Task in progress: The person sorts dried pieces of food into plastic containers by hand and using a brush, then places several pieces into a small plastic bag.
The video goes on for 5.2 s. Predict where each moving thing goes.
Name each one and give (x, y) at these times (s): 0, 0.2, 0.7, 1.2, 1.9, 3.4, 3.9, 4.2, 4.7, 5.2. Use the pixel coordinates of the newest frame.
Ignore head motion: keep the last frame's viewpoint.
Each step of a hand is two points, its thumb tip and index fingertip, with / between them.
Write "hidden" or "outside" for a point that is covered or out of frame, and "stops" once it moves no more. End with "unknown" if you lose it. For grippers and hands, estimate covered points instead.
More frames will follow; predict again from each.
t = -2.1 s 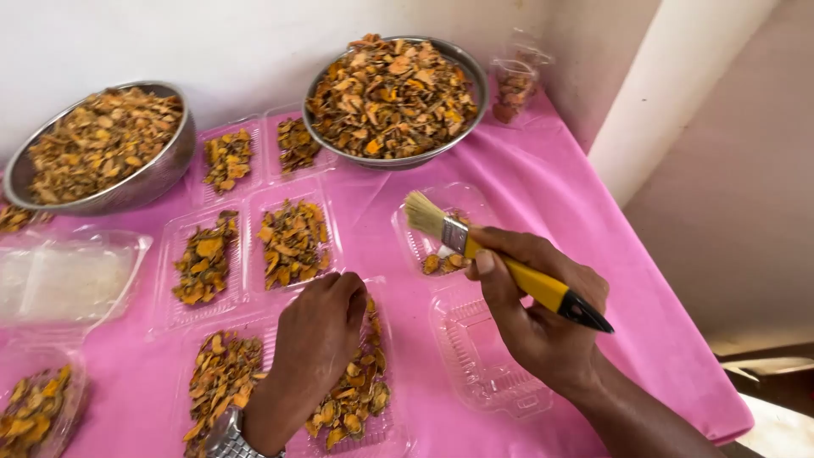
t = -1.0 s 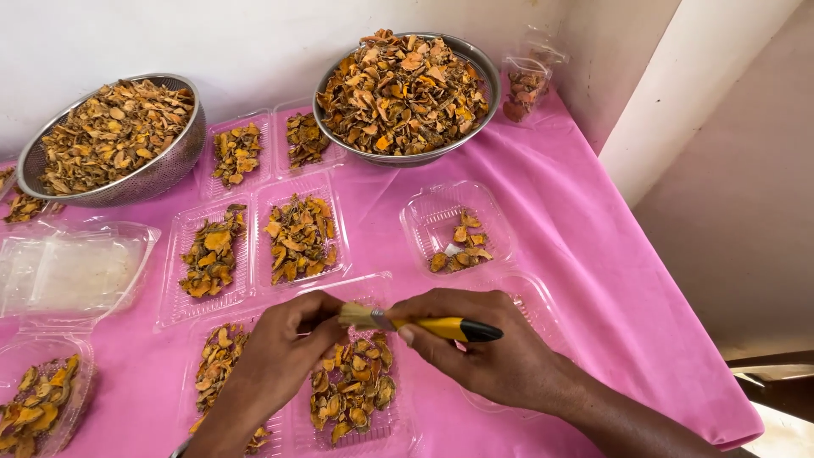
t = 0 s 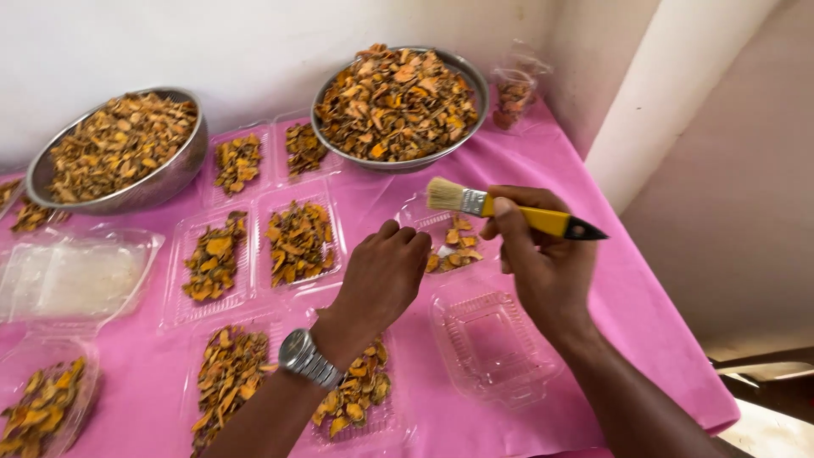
yellow-handled paintbrush: (514, 212) (503, 219) (474, 255) (415, 326) (514, 230) (400, 346) (479, 253) (523, 214) (487, 260) (417, 330)
dried orange slice: hidden hidden hidden hidden hidden (318, 350) (375, 305) hidden hidden hidden
left hand: (419, 251)/(420, 254) (410, 257)/(417, 259) (379, 357)/(379, 345) (333, 341)/(329, 341) (416, 263)/(418, 265) (322, 354)/(328, 349) (371, 307)/(380, 302) (441, 226)/(444, 228) (358, 362)/(363, 354) (338, 347)/(347, 339)
right hand: (499, 204)/(494, 187) (485, 209)/(479, 196) (456, 249)/(443, 236) (403, 330)/(389, 318) (500, 221)/(488, 208) (388, 356)/(373, 341) (465, 251)/(452, 249) (511, 200)/(496, 195) (468, 257)/(456, 239) (403, 342)/(385, 325)

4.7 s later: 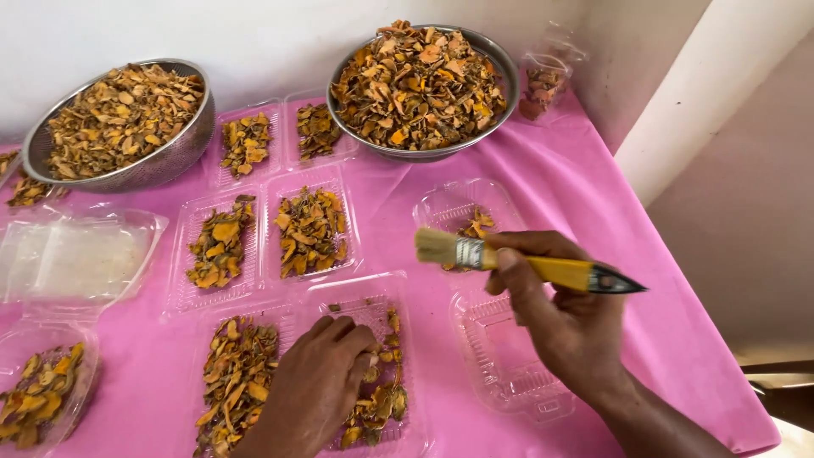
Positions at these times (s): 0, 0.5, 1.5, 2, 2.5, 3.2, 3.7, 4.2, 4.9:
yellow-handled paintbrush: (524, 265) (445, 338) (520, 266) (457, 315) (568, 234) (495, 285) (447, 324) (570, 221) (522, 270)
dried orange slice: hidden hidden hidden hidden hidden hidden (351, 314) (476, 226) hidden
left hand: (370, 359)/(375, 351) (351, 344)/(361, 336) (368, 358)/(372, 347) (372, 317)/(374, 318) (411, 290)/(409, 297) (383, 355)/(378, 351) (354, 313)/(365, 316) (465, 231)/(453, 232) (373, 412)/(370, 387)
right hand: (504, 261)/(489, 239) (430, 350)/(410, 330) (496, 261)/(482, 244) (442, 320)/(425, 308) (546, 222)/(541, 204) (472, 283)/(465, 263) (436, 331)/(417, 313) (551, 206)/(545, 188) (497, 264)/(490, 243)

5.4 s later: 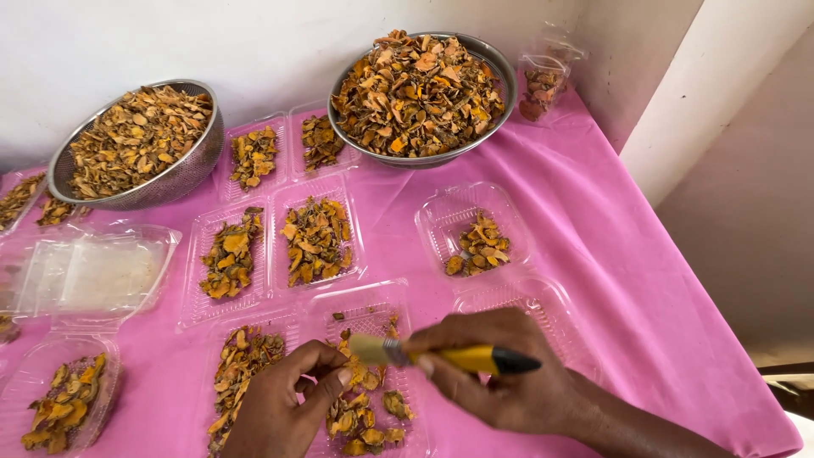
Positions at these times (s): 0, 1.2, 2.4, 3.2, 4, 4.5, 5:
yellow-handled paintbrush: (441, 356) (575, 242) (462, 327) (578, 270) (438, 367) (538, 266) (568, 230)
dried orange slice: hidden hidden hidden hidden (336, 361) (399, 301) hidden
left hand: (350, 378)/(351, 381) (396, 333)/(402, 343) (347, 356)/(360, 333) (351, 412)/(355, 388) (348, 370)/(355, 375) (406, 310)/(404, 313) (430, 242)/(453, 237)
right hand: (419, 365)/(403, 350) (553, 230)/(552, 207) (440, 330)/(426, 316) (546, 252)/(543, 231) (413, 379)/(397, 358) (519, 262)/(503, 267) (545, 220)/(546, 198)

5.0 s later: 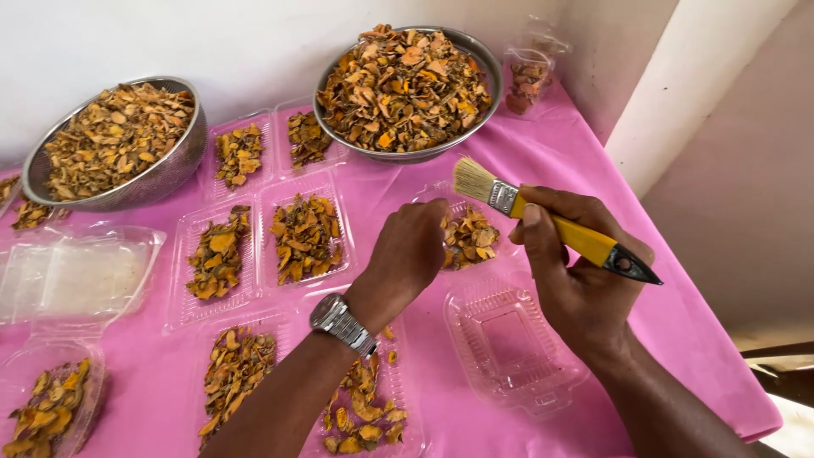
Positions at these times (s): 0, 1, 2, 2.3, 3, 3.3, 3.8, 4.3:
yellow-handled paintbrush: (552, 223) (471, 321) (544, 222) (546, 240) (454, 318) (431, 349) (564, 218) (559, 243)
dried orange slice: hidden (346, 386) (434, 247) hidden hidden hidden hidden hidden
dried orange slice: hidden hidden hidden hidden (346, 349) (338, 340) (422, 236) hidden
left hand: (418, 239)/(440, 233) (336, 390)/(343, 386) (428, 244)/(433, 254) (380, 300)/(377, 313) (350, 362)/(352, 347) (333, 341)/(349, 342) (429, 234)/(430, 252) (334, 340)/(345, 316)
right hand: (528, 214)/(529, 192) (449, 332)/(429, 311) (522, 211)/(513, 198) (518, 233)/(514, 210) (429, 331)/(411, 310) (411, 354)/(397, 351) (545, 202)/(533, 195) (531, 230)/(524, 212)

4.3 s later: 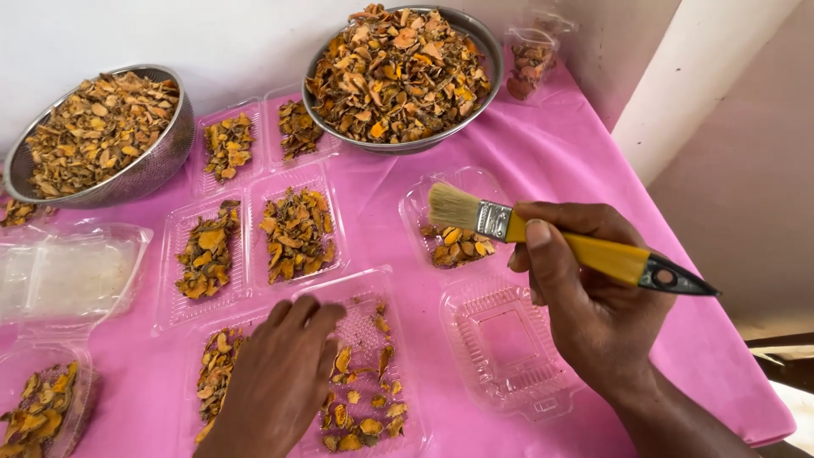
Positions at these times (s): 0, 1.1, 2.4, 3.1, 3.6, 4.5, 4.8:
yellow-handled paintbrush: (566, 246) (482, 290) (479, 298) (429, 343) (561, 223) (500, 273) (414, 345)
dried orange slice: hidden hidden hidden (339, 354) (432, 251) hidden hidden
left hand: (330, 340)/(341, 315) (294, 380)/(317, 336) (283, 386)/(303, 342) (332, 354)/(325, 351) (429, 235)/(430, 239) (329, 362)/(332, 358) (328, 330)/(339, 323)
right hand: (535, 232)/(528, 212) (453, 293)/(441, 271) (452, 296)/(440, 274) (409, 347)/(389, 344) (536, 214)/(528, 195) (471, 268)/(462, 248) (405, 353)/(389, 335)

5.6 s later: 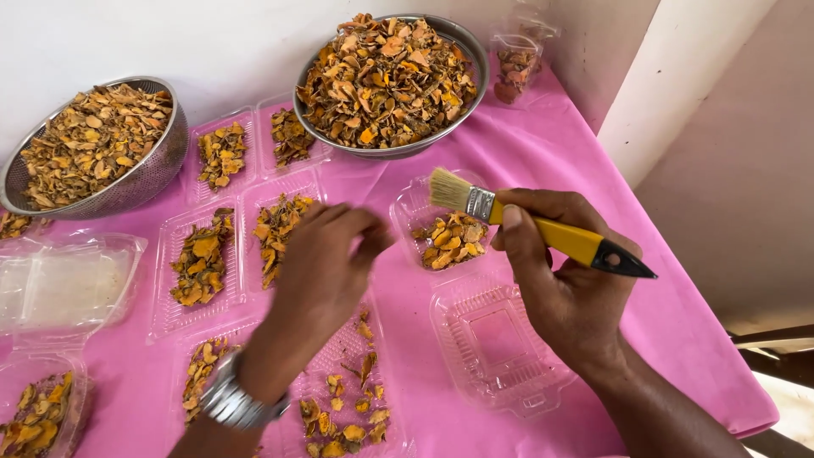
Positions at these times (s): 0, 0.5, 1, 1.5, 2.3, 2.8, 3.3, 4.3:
yellow-handled paintbrush: (539, 228) (511, 260) (442, 299) (534, 227) (506, 275) (417, 327) (538, 213) (492, 254)
left hand: (395, 244)/(390, 237) (295, 352)/(316, 326) (344, 300)/(347, 296) (420, 241)/(427, 227) (286, 358)/(293, 341) (340, 342)/(350, 343) (422, 244)/(418, 250) (353, 375)/(352, 370)
right hand: (512, 212)/(507, 196) (480, 251)/(475, 231) (425, 303)/(411, 295) (509, 211)/(503, 194) (475, 259)/(469, 246) (397, 332)/(384, 321) (517, 200)/(509, 185) (465, 252)/(447, 235)

